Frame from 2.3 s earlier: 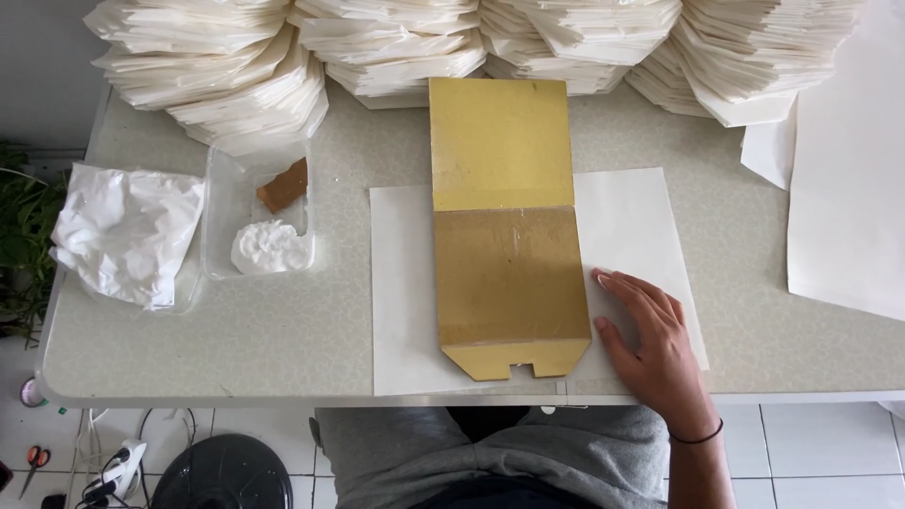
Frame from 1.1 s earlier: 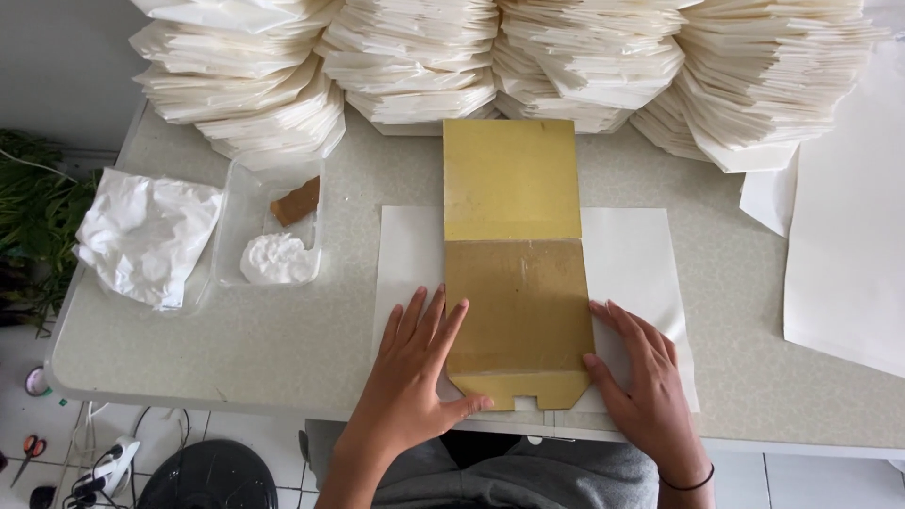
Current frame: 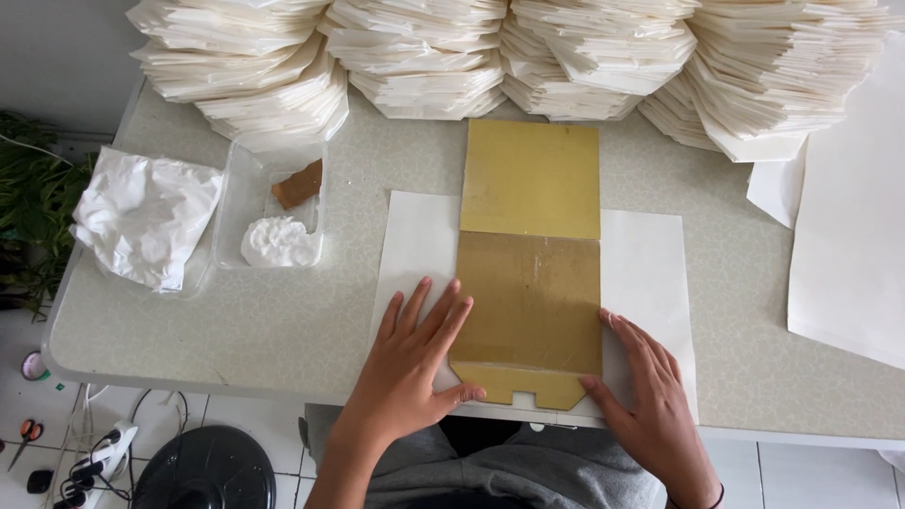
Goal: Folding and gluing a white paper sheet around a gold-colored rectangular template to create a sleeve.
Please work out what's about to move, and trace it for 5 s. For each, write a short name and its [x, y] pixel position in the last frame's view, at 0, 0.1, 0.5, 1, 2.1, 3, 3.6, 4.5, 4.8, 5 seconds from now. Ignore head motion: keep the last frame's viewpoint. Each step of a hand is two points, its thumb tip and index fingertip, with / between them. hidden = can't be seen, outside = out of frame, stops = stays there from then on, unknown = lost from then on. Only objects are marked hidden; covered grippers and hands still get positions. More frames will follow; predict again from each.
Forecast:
gold cardboard template: [530, 262] [532, 260] [534, 251] [536, 246] [534, 247] [543, 223] [541, 226] [545, 224] stops
left hand: [487, 392]/[470, 298] [488, 389]/[471, 297] [489, 373]/[457, 288] [487, 366]/[457, 289] [485, 372]/[455, 292] [482, 382]/[459, 294] [481, 383]/[455, 297] [485, 382]/[470, 302] [492, 352]/[462, 289] [500, 355]/[471, 288]
right hand: [586, 380]/[607, 317] [587, 378]/[609, 314] [587, 368]/[611, 307] [588, 363]/[609, 302] [589, 187]/[611, 161] [613, 182]/[624, 173] [608, 218]/[643, 163] [579, 371]/[621, 284] [586, 363]/[625, 285] [589, 356]/[630, 284]

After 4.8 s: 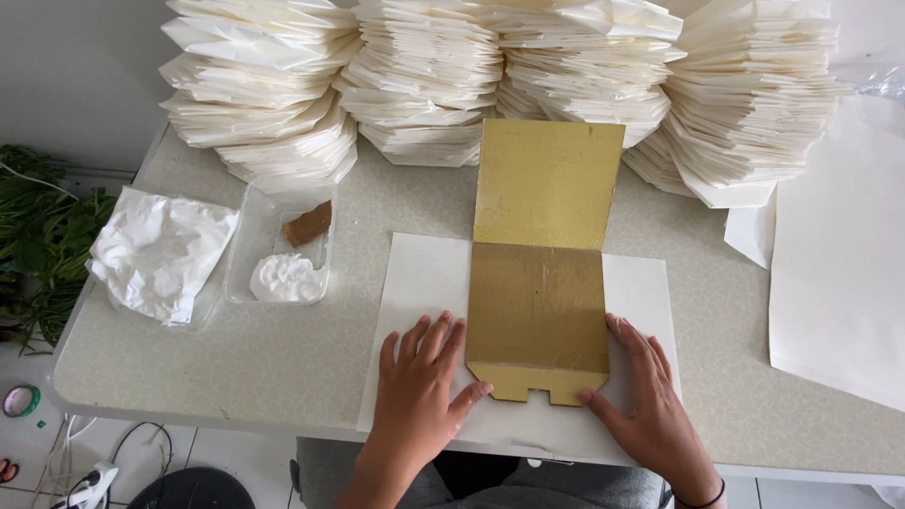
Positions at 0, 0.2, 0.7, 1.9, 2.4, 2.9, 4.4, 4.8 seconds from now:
gold cardboard template: [539, 263] [546, 263] [556, 264] [539, 262] [541, 262] [558, 244] stops
white paper sheet: [523, 348] [523, 348] [523, 348] [523, 348] [523, 348] [523, 348] [542, 358] [540, 361]
left hand: [490, 386]/[461, 325] [497, 390]/[470, 324] [503, 392]/[473, 321] [494, 385]/[461, 315] [498, 390]/[465, 315] [419, 368]/[370, 321] [533, 336]/[510, 288] [500, 325]/[504, 286]
right hand: [581, 397]/[615, 321] [584, 391]/[620, 321] [592, 384]/[624, 322] [574, 385]/[601, 324] [576, 386]/[606, 325] [636, 387]/[708, 355] [626, 371]/[672, 336] [659, 350]/[669, 302]

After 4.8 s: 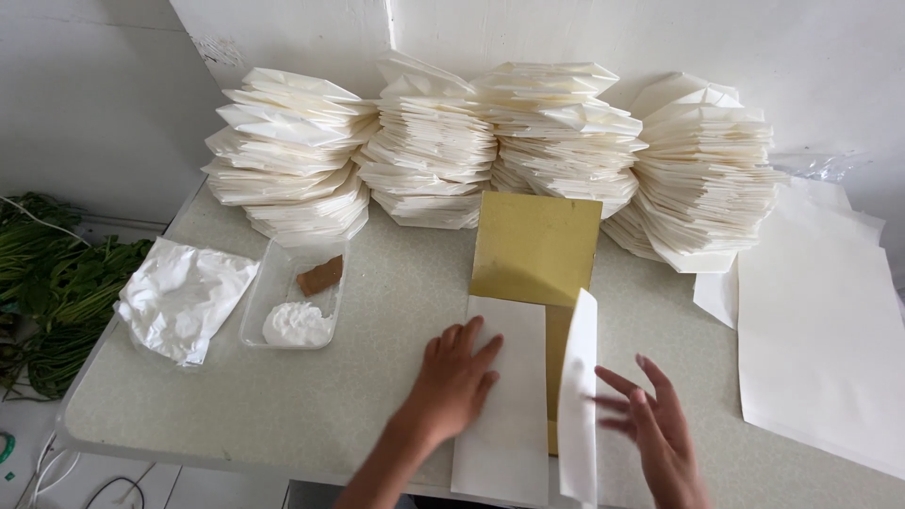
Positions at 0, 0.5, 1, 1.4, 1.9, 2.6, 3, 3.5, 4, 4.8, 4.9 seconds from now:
gold cardboard template: [537, 288] [537, 288] [537, 288] [537, 288] [537, 288] [517, 305] [514, 306] [525, 299] stops
white paper sheet: [526, 396] [530, 399] [529, 399] [529, 382] [507, 375] [507, 375] [507, 375] [507, 375] [504, 376] [512, 377] [516, 382]
left hand: [492, 371]/[496, 335] [502, 369]/[506, 320] [505, 368]/[508, 321] [540, 428]/[534, 351] [528, 439]/[495, 417] [474, 407]/[458, 356] [474, 412]/[459, 358] [426, 391]/[383, 353] [423, 391]/[387, 345] [429, 372]/[450, 366] [415, 360]/[421, 333]
right hand: [635, 396]/[644, 352] [568, 368]/[571, 316] [557, 372]/[561, 318] [606, 424]/[662, 366] [611, 427]/[644, 366] [571, 427]/[595, 368] [570, 427]/[595, 365] [575, 424]/[614, 362] stops

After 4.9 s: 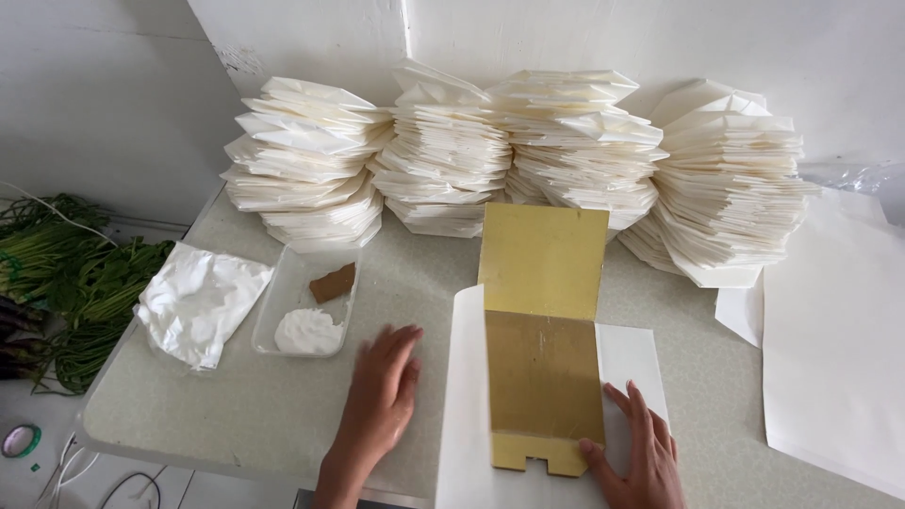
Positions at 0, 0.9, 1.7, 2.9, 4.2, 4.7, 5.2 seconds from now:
white paper sheet: [523, 413] [544, 411] [540, 408] [536, 411] [517, 412] [513, 414] [515, 420]
left hand: [424, 373]/[431, 346] [543, 417]/[532, 362] [516, 398]/[512, 333] stops
right hand: [585, 444]/[632, 383] [583, 445]/[625, 383] [565, 486]/[613, 388] [639, 436]/[707, 405] [641, 379]/[646, 342] [565, 379]/[585, 327] [539, 383]/[555, 326]

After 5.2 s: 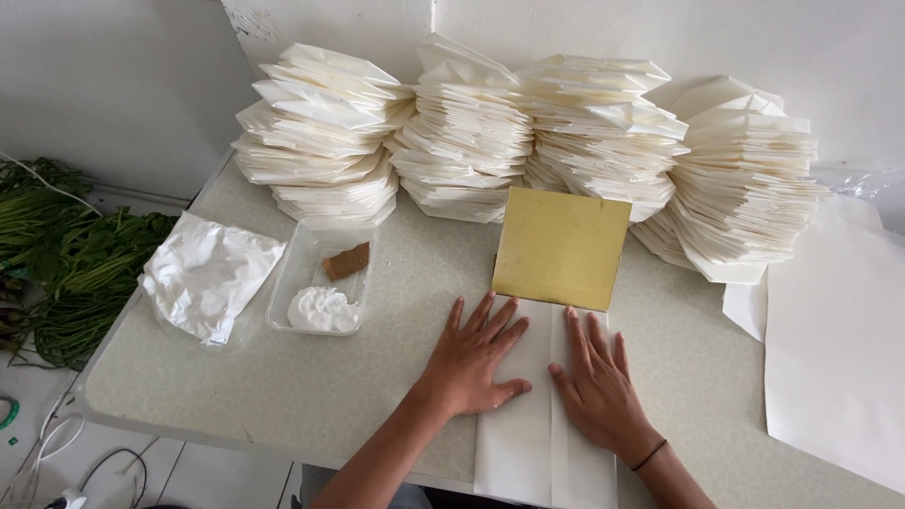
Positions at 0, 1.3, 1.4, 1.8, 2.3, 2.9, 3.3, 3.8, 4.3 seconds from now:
right hand: [554, 367]/[571, 311] [568, 382]/[573, 322] [566, 417]/[566, 351] outside/[553, 482] [568, 363]/[557, 314] [551, 342]/[538, 300] stops

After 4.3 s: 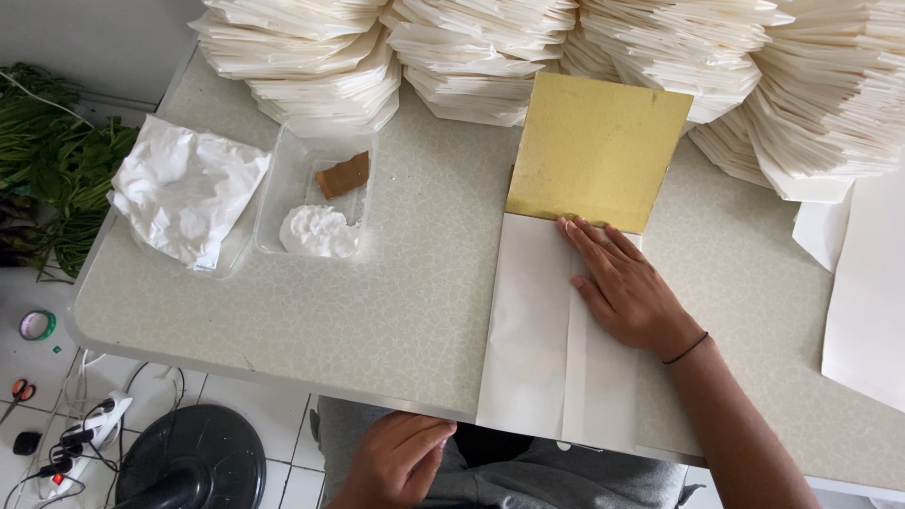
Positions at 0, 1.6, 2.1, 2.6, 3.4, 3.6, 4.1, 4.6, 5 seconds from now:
white paper sheet: [564, 331] [561, 330] [561, 329] [562, 330] [557, 331] [555, 322] [553, 300] [555, 287] [553, 288]
right hand: [576, 276]/[567, 223] [575, 278]/[560, 223] [573, 278]/[560, 223] [574, 277]/[563, 222] [571, 283]/[565, 239] [549, 286]/[537, 246] [303, 255]/[301, 200] [290, 257]/[311, 222] [287, 223]/[296, 227]

